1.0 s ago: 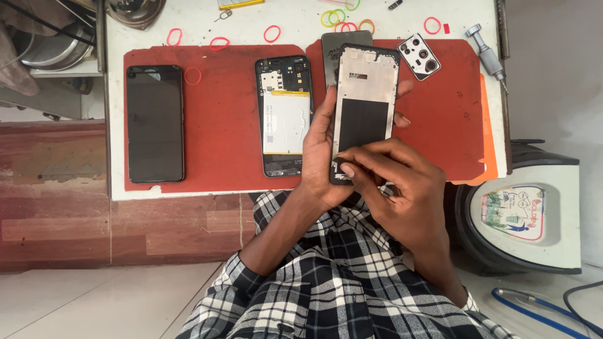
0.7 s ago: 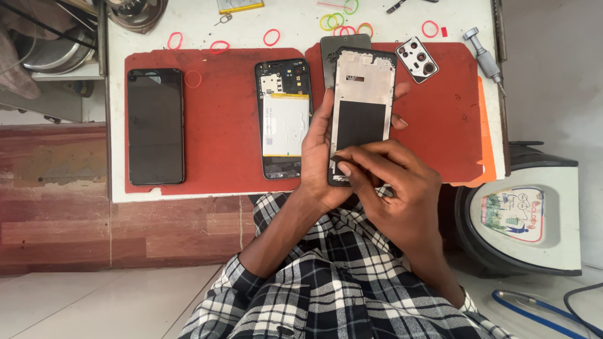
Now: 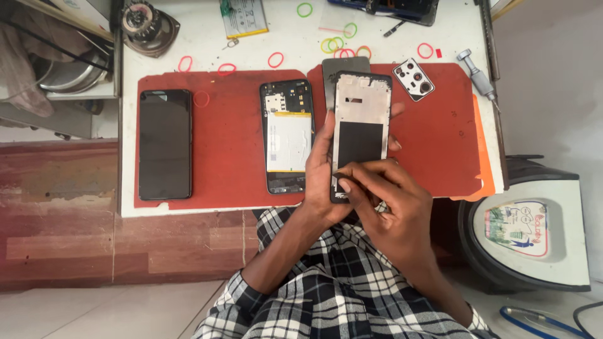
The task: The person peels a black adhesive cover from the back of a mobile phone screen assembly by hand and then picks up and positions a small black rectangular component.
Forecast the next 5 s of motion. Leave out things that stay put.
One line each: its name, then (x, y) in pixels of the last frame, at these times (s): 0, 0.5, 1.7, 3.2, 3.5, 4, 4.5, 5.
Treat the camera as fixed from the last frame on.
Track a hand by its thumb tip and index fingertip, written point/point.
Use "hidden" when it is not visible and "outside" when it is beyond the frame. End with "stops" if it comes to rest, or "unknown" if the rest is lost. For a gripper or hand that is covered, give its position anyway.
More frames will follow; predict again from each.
phone screen frame, silver with black panel: (361, 136) (364, 141) (364, 140) (367, 144) (370, 143) (370, 144) (358, 138) (355, 138)
left hand: (325, 113)/(381, 102) (331, 110)/(395, 111) (330, 116)/(377, 104) (338, 122)/(385, 113) (340, 121)/(389, 116) (341, 120)/(390, 114) (318, 111)/(383, 104) (317, 112)/(376, 101)
right hand: (344, 184)/(344, 167) (349, 209)/(339, 191) (355, 199)/(332, 192) (355, 198)/(339, 198) (359, 201)/(342, 197) (372, 189)/(362, 189) (500, 140)/(489, 147) (451, 130)/(452, 148)

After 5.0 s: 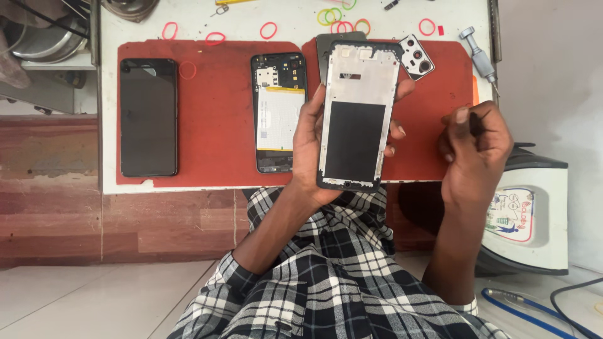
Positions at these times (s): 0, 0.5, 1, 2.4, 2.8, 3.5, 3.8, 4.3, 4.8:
phone screen frame, silver with black panel: (359, 115) (386, 137) (391, 150) (394, 97) (409, 121) (409, 115) (418, 131) (411, 136) (414, 138)
left hand: (320, 85)/(385, 75) (364, 100)/(417, 117) (368, 111)/(378, 70) (357, 136)/(352, 104) (393, 167)/(329, 77) (404, 156)/(351, 91) (394, 166)/(400, 140) (411, 167)/(372, 112) (411, 174)/(366, 112)
right hand: (461, 109)/(460, 129) (431, 125)/(441, 129) (475, 95)/(465, 88) (463, 148)/(449, 180) (482, 151)/(468, 172) (540, 111)/(521, 100) (423, 128)/(391, 123) (550, 122)/(524, 104) (554, 96)/(542, 91)

